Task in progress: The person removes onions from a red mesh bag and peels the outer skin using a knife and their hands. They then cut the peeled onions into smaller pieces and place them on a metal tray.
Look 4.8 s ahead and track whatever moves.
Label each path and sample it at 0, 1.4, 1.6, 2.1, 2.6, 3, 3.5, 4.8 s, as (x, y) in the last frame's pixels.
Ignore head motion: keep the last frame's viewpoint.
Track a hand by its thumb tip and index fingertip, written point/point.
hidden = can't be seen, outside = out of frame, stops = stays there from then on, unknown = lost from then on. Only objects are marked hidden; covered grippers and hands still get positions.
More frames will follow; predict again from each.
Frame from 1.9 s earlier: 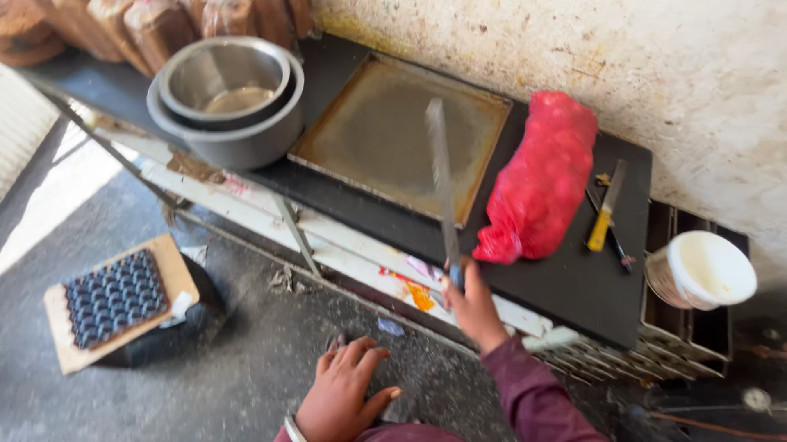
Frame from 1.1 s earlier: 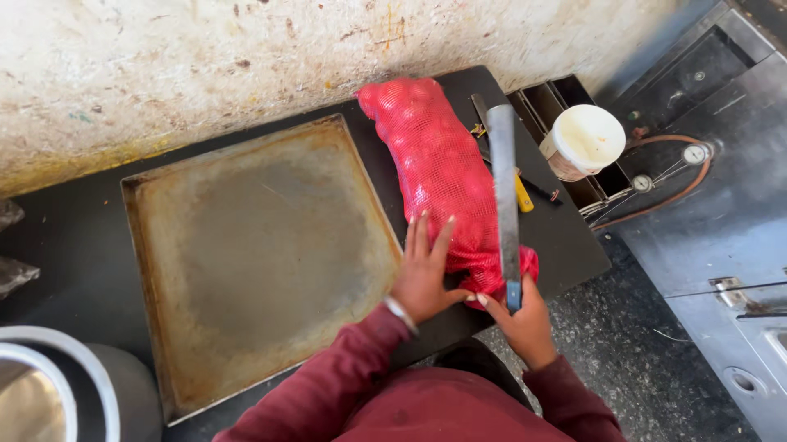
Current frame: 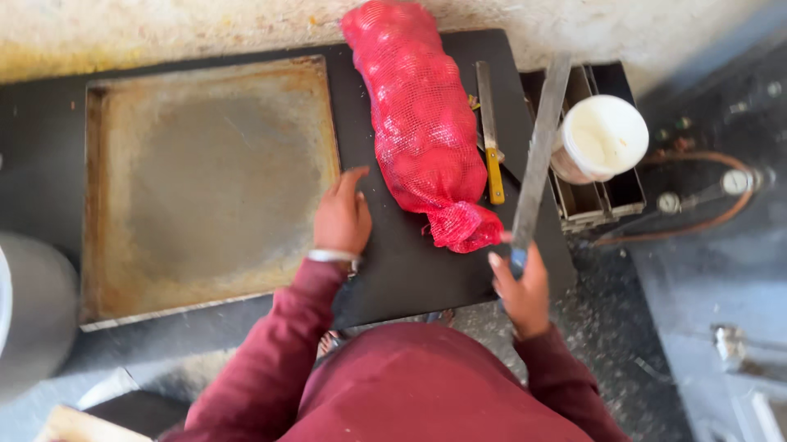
long knife with blue handle: (537, 166) (498, 150) (505, 140) (507, 16) (442, 35) outside outside (515, 188)
red mesh bag of onions: (418, 120) (443, 141) (440, 130) (411, 128) (400, 147) outside (405, 21) (445, 82)
left hand: (358, 196)/(363, 171) (407, 233)/(417, 226) (417, 217)/(412, 215) (371, 101)/(370, 82) (390, 73)/(351, 64) (404, 16)/outside (404, 28)/outside (442, 233)/(436, 205)
right hand: (489, 254)/(500, 233) (497, 240)/(495, 228) (495, 220)/(491, 208) (471, 97)/(477, 102) (431, 92)/(428, 99) outside/(442, 5) (482, 45)/(482, 59) (525, 256)/(526, 258)

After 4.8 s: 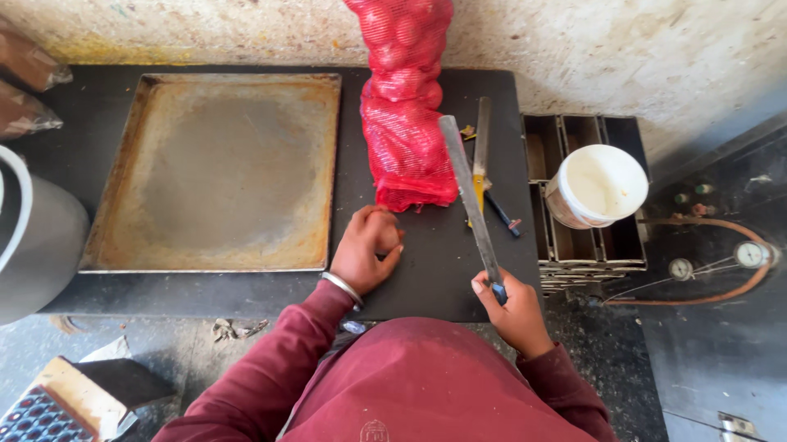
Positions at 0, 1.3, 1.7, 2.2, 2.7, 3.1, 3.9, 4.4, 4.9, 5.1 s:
long knife with blue handle: (475, 215) (378, 248) (404, 252) (406, 248) (399, 232) (395, 231) (426, 238) (405, 228) (442, 217) (466, 186)
red onion: (384, 231) (399, 238) (423, 247) (416, 235) (422, 237) (421, 232) (431, 248) (434, 257) (431, 248) (431, 251)
left hand: (396, 250)/(393, 222) (383, 216)/(418, 235) (407, 220)/(440, 241) (402, 208)/(434, 227) (404, 201)/(438, 225) (405, 192)/(439, 221) (412, 220)/(446, 240) (417, 226)/(450, 245) (423, 217)/(455, 237) (423, 209)/(456, 229)
right hand: (476, 284)/(479, 286) (423, 283)/(448, 295) (449, 289)/(472, 309) (449, 281)/(474, 295) (444, 268)/(470, 288) (446, 268)/(471, 287) (472, 270)/(499, 294) (478, 241)/(488, 276) (504, 240)/(508, 280) (499, 236)/(476, 271)

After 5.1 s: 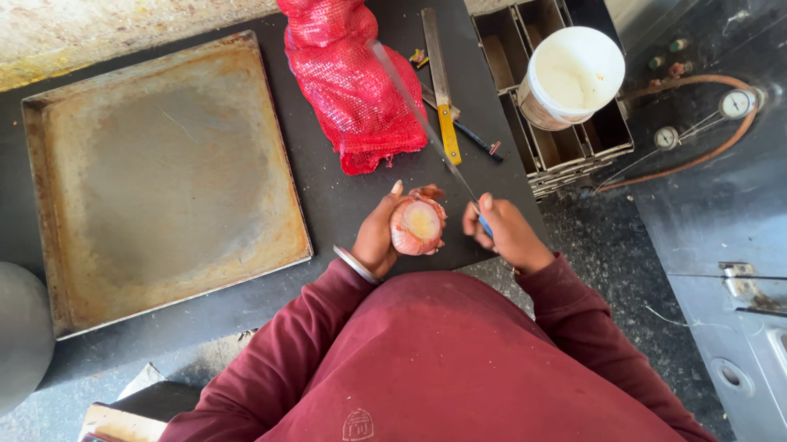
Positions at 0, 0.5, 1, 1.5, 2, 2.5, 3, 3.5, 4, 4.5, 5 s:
long knife with blue handle: (437, 145) (457, 143) (495, 109) (451, 130) (348, 220) (364, 209) (370, 202) (363, 221) (392, 190) (424, 136) (393, 146)
red onion: (417, 226) (433, 215) (461, 198) (375, 203) (375, 201) (388, 197) (397, 217) (387, 236) (381, 247) (377, 218) (380, 218)
left hand: (397, 185)/(438, 195) (409, 182)/(410, 192) (438, 226)/(420, 177) (392, 204)/(394, 184) (337, 170)/(390, 177) (356, 175)/(406, 177) (362, 187)/(411, 198) (359, 201)/(400, 208) (361, 217)/(397, 227) (348, 199)/(392, 213) (379, 203)/(400, 183)
right hand: (484, 192)/(469, 232) (433, 233)/(433, 199) (443, 219)/(471, 178) (440, 228)/(422, 234) (414, 241)/(437, 247) (430, 233)/(461, 229) (436, 226)/(471, 227) (429, 221)/(457, 228) (448, 195)/(458, 228) (464, 207)/(451, 260) (434, 221)/(407, 233)

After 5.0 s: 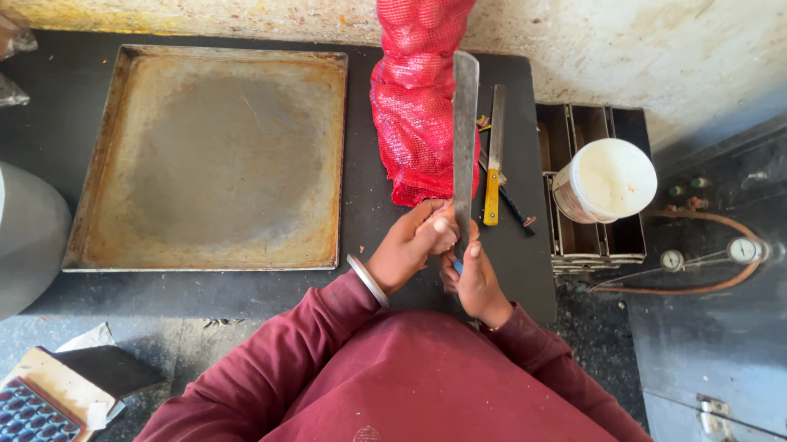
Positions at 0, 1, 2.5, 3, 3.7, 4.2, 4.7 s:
long knife with blue handle: (464, 172) (501, 152) (533, 149) (422, 160) (455, 157) (529, 159) (462, 159)
red onion: (438, 230) (418, 239) (399, 235) (415, 245) (398, 239) (413, 240) (422, 236)
left hand: (446, 214)/(462, 205) (429, 277)/(424, 200) (410, 242)/(411, 219) (427, 268)/(427, 204) (403, 249)/(408, 199) (414, 247)/(421, 230) (416, 255)/(427, 216)
right hand: (482, 249)/(447, 254) (448, 257)/(440, 214) (476, 233)/(466, 226) (438, 268)/(431, 222) (457, 254)/(439, 231) (479, 246)/(461, 224) (446, 254)/(437, 218)

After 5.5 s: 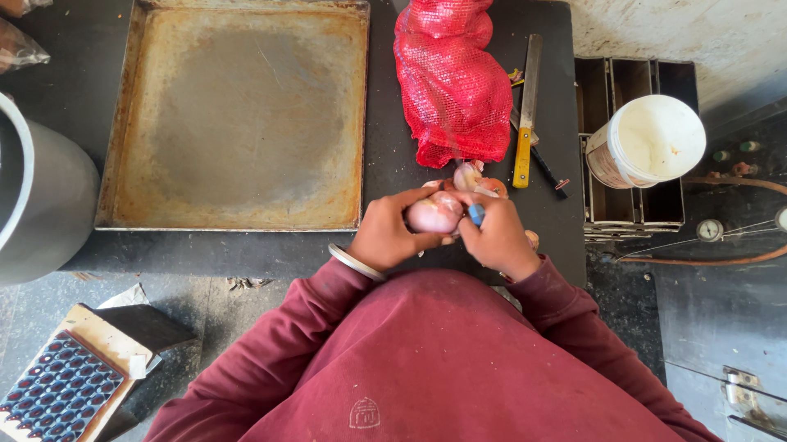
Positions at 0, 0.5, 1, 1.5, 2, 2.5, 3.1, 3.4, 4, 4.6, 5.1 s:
long knife with blue handle: (456, 153) (437, 130) (411, 138) (442, 117) (479, 105) (498, 112) (455, 111) (385, 142) (487, 207) (425, 156) (394, 152)
red onion: (434, 214) (430, 219) (433, 222) (434, 221) (414, 222) (428, 239) (421, 233) (422, 237) (380, 197) (392, 206) (391, 206)
left hand: (449, 241)/(434, 187) (443, 243)/(430, 199) (443, 246)/(432, 195) (453, 249)/(442, 182) (419, 250)/(426, 162) (430, 273)/(449, 158) (426, 271)/(433, 151) (428, 246)/(444, 166) (355, 169)/(404, 181) (361, 165)/(412, 193) (357, 188)/(388, 174)
right hand: (461, 217)/(446, 191) (447, 232)/(443, 210) (447, 241)/(451, 227) (456, 229)/(456, 217) (499, 197)/(504, 189) (452, 211)/(455, 179) (448, 216)/(449, 205) (430, 222)/(431, 213) (470, 222)/(468, 215) (466, 224)/(467, 239) (446, 213)/(441, 253)

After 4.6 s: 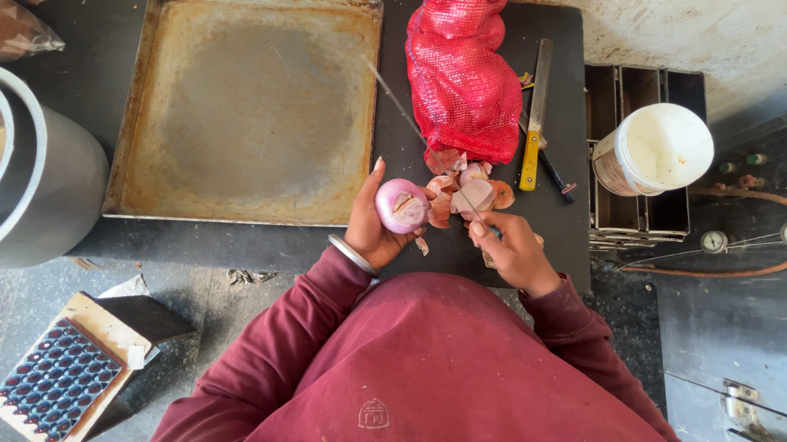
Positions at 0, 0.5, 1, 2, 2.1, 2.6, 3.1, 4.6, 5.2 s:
long knife with blue handle: (437, 157) (406, 152) (359, 142) (296, 123) (285, 140) (234, 125) (243, 115) (322, 186) (322, 142)
red onion: (402, 205) (401, 205) (360, 184) (273, 169) (265, 168) (257, 158) (261, 155) (274, 142) (256, 155)
left hand: (373, 163)/(422, 193) (368, 185)/(400, 173) (318, 152)/(363, 151) (287, 188)/(265, 142) (279, 187)/(260, 155) (262, 174)/(245, 147) (266, 172)/(247, 151) (282, 162)/(264, 122) (252, 172)/(235, 128)
right hand: (474, 225)/(475, 240) (455, 214)/(448, 253) (403, 208)/(404, 249) (327, 206)/(327, 189) (330, 204)/(333, 176) (289, 181)/(288, 159) (293, 178)/(313, 173) (368, 242)/(386, 226) (359, 208)/(372, 199)

